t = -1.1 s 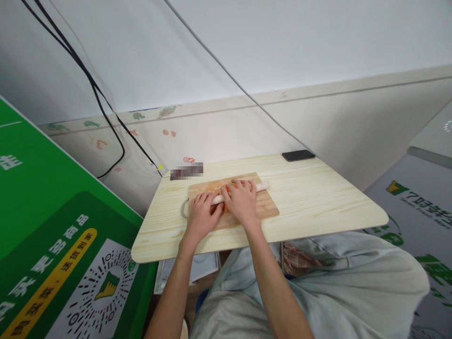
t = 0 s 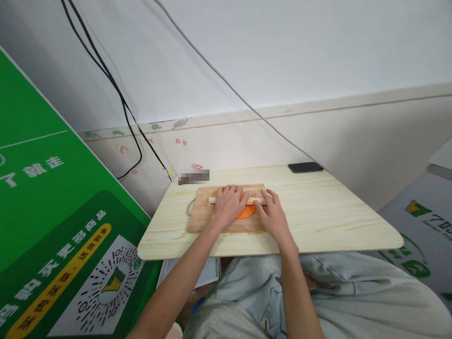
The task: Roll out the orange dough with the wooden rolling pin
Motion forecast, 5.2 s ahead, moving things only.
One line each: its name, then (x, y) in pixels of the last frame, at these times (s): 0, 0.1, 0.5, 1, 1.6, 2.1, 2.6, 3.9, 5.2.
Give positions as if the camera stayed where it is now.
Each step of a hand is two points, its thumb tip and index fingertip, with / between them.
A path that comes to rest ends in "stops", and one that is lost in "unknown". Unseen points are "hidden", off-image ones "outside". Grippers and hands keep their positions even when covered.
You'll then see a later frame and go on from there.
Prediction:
wooden rolling pin: (239, 201) (238, 200) (239, 202) (240, 204) (241, 208) (240, 207) (241, 204) (239, 211) (241, 204)
orange dough: (243, 209) (242, 209) (249, 210) (249, 211) (242, 200) (240, 200) (242, 200) (237, 201) (241, 202)
left hand: (246, 192)/(243, 194) (245, 193)/(243, 195) (247, 193)/(247, 197) (248, 196)/(249, 199) (249, 202)/(249, 200) (250, 202)/(250, 200) (251, 197)/(250, 200) (253, 215)/(250, 203) (256, 202)/(253, 201)
right hand: (255, 200)/(258, 189) (256, 202)/(258, 190) (256, 203)/(255, 195) (262, 205)/(263, 194) (264, 204)/(262, 197) (264, 204)/(262, 198) (264, 204)/(262, 198) (265, 203)/(262, 201) (266, 203)/(265, 197)

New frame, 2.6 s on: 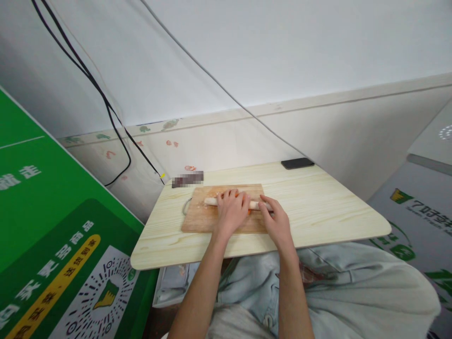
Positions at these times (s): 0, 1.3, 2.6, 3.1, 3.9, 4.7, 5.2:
left hand: (247, 196)/(246, 198) (249, 214)/(246, 202) (252, 201)/(249, 199) (255, 202)/(249, 193) (257, 203)/(251, 198) (261, 207)/(254, 197) (261, 201)/(256, 198)

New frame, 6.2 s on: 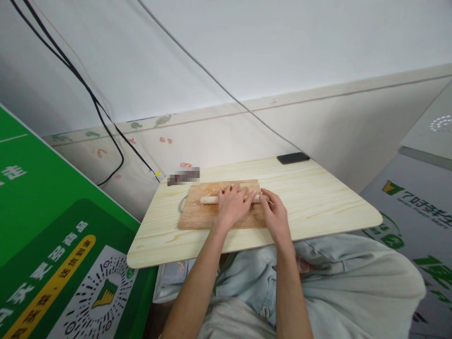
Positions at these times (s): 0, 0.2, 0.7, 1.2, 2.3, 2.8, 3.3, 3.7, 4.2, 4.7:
left hand: (253, 193)/(249, 193) (254, 205)/(251, 196) (253, 198)/(250, 194) (251, 212)/(249, 196) (250, 208)/(248, 196) (249, 207)/(247, 197) (249, 199)/(246, 193) (249, 209)/(246, 196) (249, 202)/(246, 194) (248, 205)/(246, 196)

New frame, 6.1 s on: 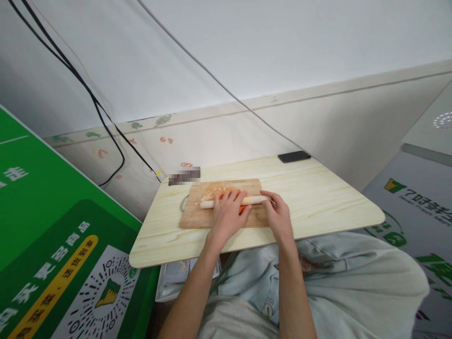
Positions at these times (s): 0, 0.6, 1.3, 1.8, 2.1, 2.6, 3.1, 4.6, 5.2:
left hand: (249, 205)/(247, 194) (250, 210)/(248, 196) (251, 208)/(247, 197) (250, 195)/(247, 193) (249, 188)/(247, 190) (250, 197)/(249, 196) (249, 207)/(248, 198) (246, 185)/(246, 186) (246, 186)/(246, 189)

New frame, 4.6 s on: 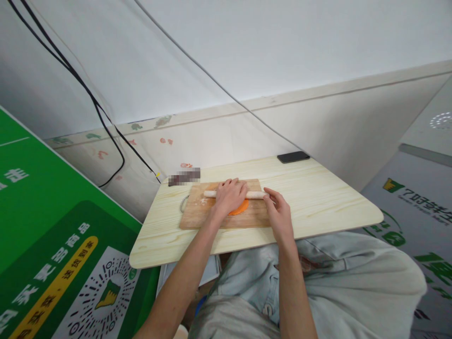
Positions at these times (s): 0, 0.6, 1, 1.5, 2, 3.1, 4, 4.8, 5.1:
wooden rolling pin: (236, 195) (236, 195) (236, 195) (237, 195) (238, 195) (236, 205) (237, 202) (237, 201) (237, 196)
orange dough: (237, 206) (237, 205) (237, 205) (238, 206) (238, 205) (233, 197) (235, 199) (235, 197) (239, 205)
left hand: (245, 185)/(246, 186) (246, 186)/(246, 190) (245, 184)/(245, 189) (245, 185)/(245, 187) (245, 186)/(245, 188) (243, 207)/(247, 194) (241, 197)/(246, 193) (246, 199)/(245, 191) (246, 188)/(245, 185)

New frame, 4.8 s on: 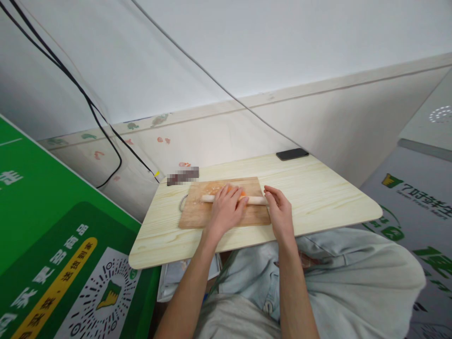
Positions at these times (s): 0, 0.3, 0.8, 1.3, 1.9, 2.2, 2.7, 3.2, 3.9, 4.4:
orange dough: (234, 196) (238, 204) (234, 194) stops
left hand: (245, 197)/(244, 189) (245, 187)/(244, 183) (244, 201)/(243, 195) (244, 204)/(243, 196) (244, 204)/(243, 197) (244, 204)/(243, 197) (244, 205)/(242, 197) (244, 204)/(243, 197) (245, 201)/(245, 192) (246, 197)/(245, 195)

